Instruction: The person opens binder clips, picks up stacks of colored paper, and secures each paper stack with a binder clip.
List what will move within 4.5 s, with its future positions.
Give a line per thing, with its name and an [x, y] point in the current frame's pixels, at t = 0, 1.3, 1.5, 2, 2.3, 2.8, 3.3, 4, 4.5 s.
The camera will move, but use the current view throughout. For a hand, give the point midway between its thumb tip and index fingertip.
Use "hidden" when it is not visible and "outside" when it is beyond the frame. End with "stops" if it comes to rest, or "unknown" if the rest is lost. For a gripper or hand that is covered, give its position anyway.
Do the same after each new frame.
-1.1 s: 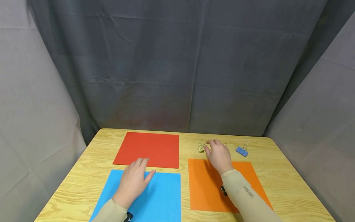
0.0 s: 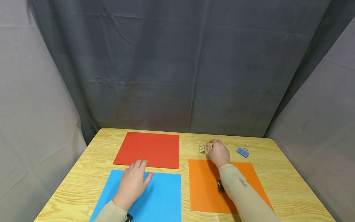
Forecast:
right hand: [213, 143] [212, 144] [212, 143] [212, 145] [213, 145] [211, 144] [207, 145] [204, 150] [205, 145]

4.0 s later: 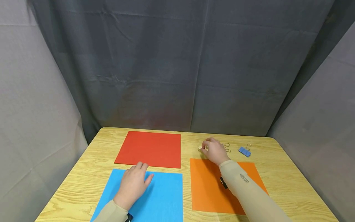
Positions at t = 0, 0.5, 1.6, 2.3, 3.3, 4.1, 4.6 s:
right hand: [206, 149] [206, 144] [209, 147] [209, 147] [209, 147] [210, 145] [211, 144]

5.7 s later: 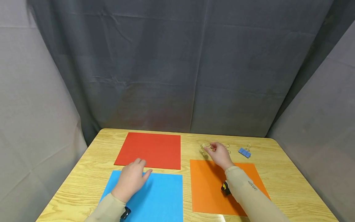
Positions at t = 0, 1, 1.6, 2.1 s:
left hand: [155, 168] [154, 158] [162, 149] [169, 142]

